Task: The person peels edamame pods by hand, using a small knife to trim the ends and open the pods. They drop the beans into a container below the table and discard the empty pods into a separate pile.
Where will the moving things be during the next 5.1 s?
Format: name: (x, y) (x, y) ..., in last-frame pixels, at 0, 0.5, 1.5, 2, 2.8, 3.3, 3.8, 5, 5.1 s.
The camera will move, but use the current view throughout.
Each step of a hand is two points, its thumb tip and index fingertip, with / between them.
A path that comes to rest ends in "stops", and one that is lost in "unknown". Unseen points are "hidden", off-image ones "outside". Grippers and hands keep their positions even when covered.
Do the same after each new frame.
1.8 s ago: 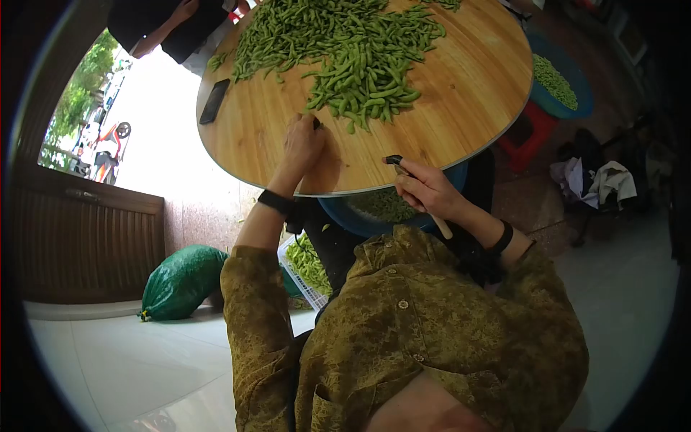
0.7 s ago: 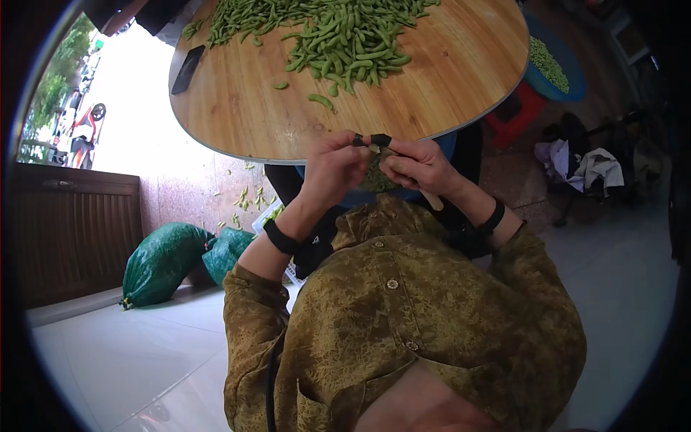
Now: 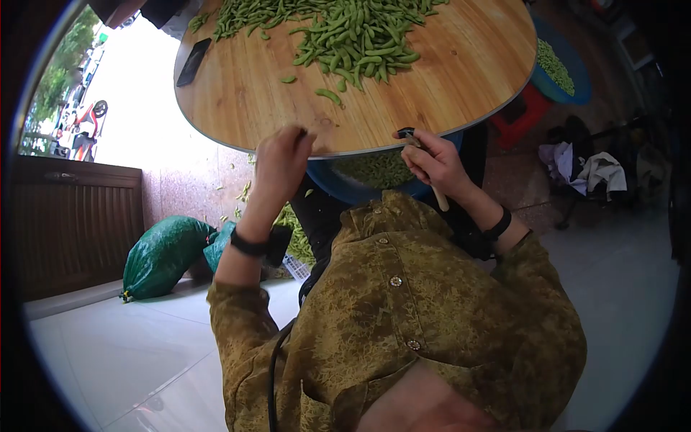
small knife with cream handle: (435, 188) (433, 183) (434, 195) (432, 195) (403, 148) (405, 158) (394, 164) (424, 201) (424, 199)
green edamame pod: (329, 95) (350, 93) (384, 137) (384, 132) (390, 162) (387, 165) hidden hidden hidden
short green edamame pod: (288, 79) (288, 79) (288, 79) (288, 79) (288, 79) (288, 79) (288, 79) (380, 141) (382, 140)
left hand: (312, 134)/(302, 141) (345, 107)/(335, 106) (371, 144)/(378, 138) (379, 147)/(369, 143) (379, 170)/(375, 170) (375, 180)/(377, 160) (280, 140)/(278, 135) (375, 145)/(375, 140) (376, 144)/(376, 141)
right hand: (409, 149)/(395, 137) (412, 134)/(394, 118) (405, 143)/(386, 149) (404, 139)/(386, 139) (396, 158)/(401, 145) (401, 166)/(405, 152) (392, 176)/(398, 161) (397, 157)/(388, 163) (397, 155)/(377, 141)

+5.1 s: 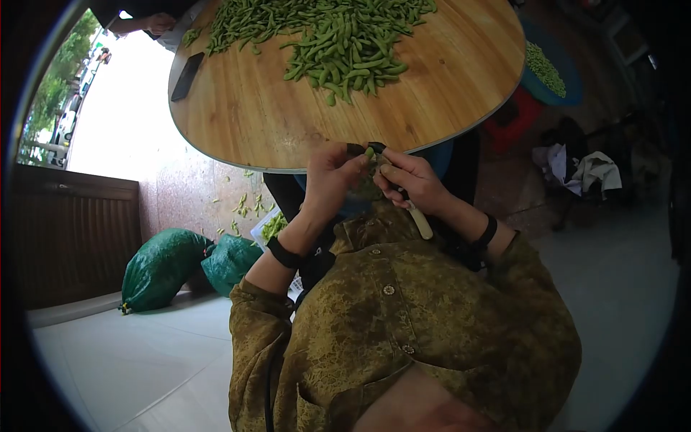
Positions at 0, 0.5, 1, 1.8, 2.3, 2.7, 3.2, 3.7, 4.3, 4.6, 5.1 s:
small knife with cream handle: (412, 211) (414, 209) (396, 174) (388, 179) (427, 200) (419, 199) (421, 202) (395, 177) (378, 188) (395, 178) (396, 166)
short green edamame pod: (370, 153) (370, 160) (382, 174) hidden hidden hidden hidden hidden hidden hidden hidden
short green edamame pod: (330, 98) (330, 98) (330, 98) (330, 98) (352, 119) (375, 141) (375, 151) (381, 175) (367, 188) (282, 209) hidden
left hand: (364, 158)/(365, 155) (361, 159)/(365, 157) (372, 172)/(373, 178) (296, 166)/(302, 154) (329, 107)/(330, 99) (370, 147)/(367, 153) (368, 156)/(367, 158) (375, 167)/(372, 173) (372, 195)/(367, 198) (282, 221)/(278, 222) (324, 76)/(318, 71)
right hand: (385, 168)/(366, 155) (386, 174)/(366, 160) (388, 189)/(389, 176) (388, 190)/(391, 174) (395, 168)/(393, 169) (393, 157)/(372, 151) (393, 164)/(371, 150) (391, 190)/(387, 173) (386, 200)/(387, 185) (394, 190)/(403, 176) (395, 180)/(396, 166)

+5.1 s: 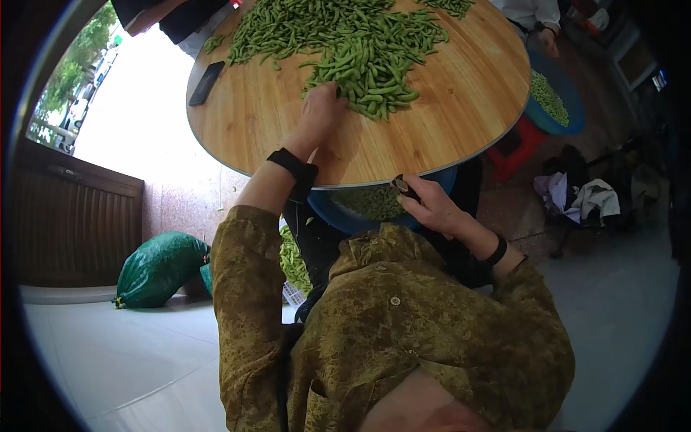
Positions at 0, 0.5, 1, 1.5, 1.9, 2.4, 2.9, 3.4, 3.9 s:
small knife with cream handle: (403, 188) (418, 210) (421, 220) (421, 222) (421, 222) (418, 217) (387, 198) (400, 189) (421, 229)
green edamame pod: hidden (354, 134) (374, 160) (376, 167) (382, 167) (380, 183) (381, 206) (379, 196) (375, 190)
left hand: (340, 98)/(336, 93) (347, 143)/(348, 148) (363, 165)/(373, 164) (363, 166)/(378, 163) (375, 178)/(381, 168) (374, 189)/(370, 185) (376, 200)/(376, 202) (377, 201)/(377, 188) (368, 196)/(373, 198)
right hand: (401, 202)/(402, 188) (394, 168)/(384, 169) (398, 174)/(382, 171) (399, 178)/(380, 170) (398, 177)/(380, 165) (387, 182)/(384, 177) (387, 208)/(389, 197) (388, 201)/(387, 195) (393, 202)/(378, 189)

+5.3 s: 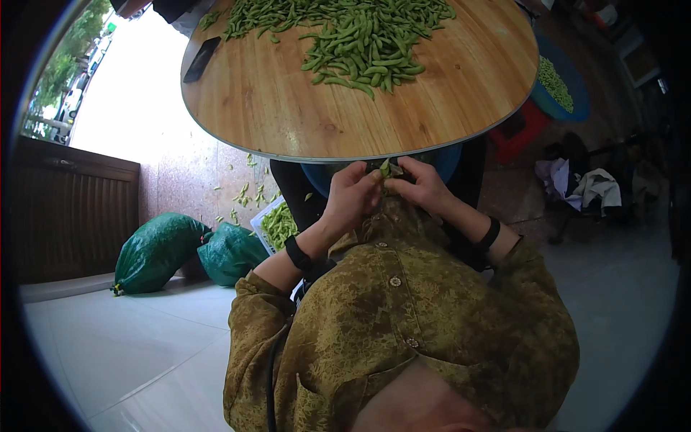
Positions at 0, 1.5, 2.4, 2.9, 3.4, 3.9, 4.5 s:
small knife with cream handle: (396, 171) (421, 195) (430, 199) (428, 205) (431, 200) (418, 197) (405, 161)
green edamame pod: hidden (371, 138) (380, 154) (385, 146) (384, 146) (388, 150) hidden
left hand: (378, 173)/(376, 179) (367, 148)/(362, 154) (372, 161)/(369, 160) (380, 156)/(370, 153) (377, 148)/(375, 154) (378, 161)/(375, 161) (280, 203)/(285, 192)
right hand: (391, 185)/(391, 177) (391, 154)/(370, 142) (399, 170)/(381, 165) (403, 156)/(388, 150) (407, 156)/(386, 145) (395, 155)/(385, 145) (398, 173)/(393, 165)

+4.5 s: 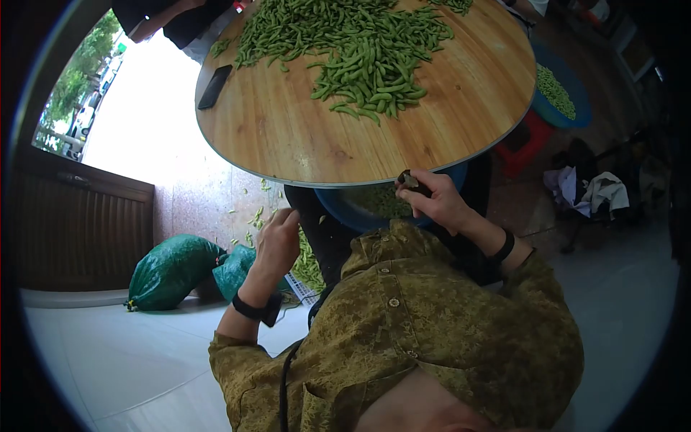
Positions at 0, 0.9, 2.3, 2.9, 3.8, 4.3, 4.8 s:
small knife with cream handle: (410, 184) (429, 214) (435, 217) (427, 215) (441, 209) (427, 221) (427, 237)
green edamame pod: hidden (391, 151) (392, 157) (401, 168) (403, 188) hidden hidden
green edamame pod: hidden (336, 107) (336, 107) (336, 107) (336, 107) (336, 107) (357, 125)
left hand: (295, 226)/(300, 216) (382, 157)/(381, 163) (382, 161)/(382, 173) (402, 179)/(389, 173) (397, 205)/(397, 191) (368, 214)/(363, 210) (334, 106)/(336, 100)
right hand: (404, 195)/(399, 188) (407, 170)/(389, 153) (411, 171)/(397, 168) (398, 177)/(401, 183) (414, 181)/(417, 180) (398, 191)/(391, 188) (402, 203)/(394, 206)

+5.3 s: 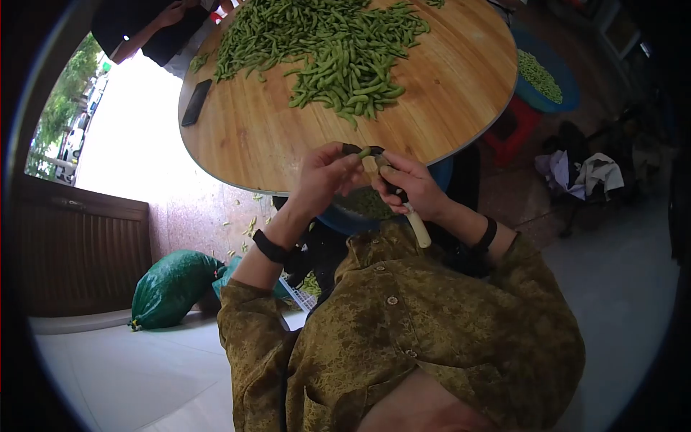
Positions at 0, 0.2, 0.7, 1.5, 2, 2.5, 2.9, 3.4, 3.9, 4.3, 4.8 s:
small knife with cream handle: (411, 214) (412, 217) (410, 220) (417, 223) (414, 222) (385, 179) (377, 188) (378, 194) (378, 202) (416, 215) (405, 215)
green edamame pod: (363, 154) (370, 158) (370, 158) (372, 168) (370, 166) (371, 180) (373, 199) (354, 218) hidden hidden hidden
left hand: (354, 156)/(359, 162) (361, 160)/(366, 170) (363, 166)/(366, 170) (370, 177)/(360, 172) (363, 172)/(361, 180) (365, 186)/(364, 198) (370, 202)/(362, 204) (352, 223)/(346, 226) (269, 184)/(260, 186) (307, 101)/(299, 100) (336, 158)/(334, 157)
right hand: (387, 168)/(371, 166) (385, 176)/(367, 164) (387, 177)/(363, 158) (389, 175)/(366, 167) (389, 175)/(373, 175) (377, 191)/(381, 175) (377, 203)/(378, 189) (378, 209)/(382, 197) (383, 214)/(379, 198) (384, 196)/(379, 188) (375, 171)/(358, 165)

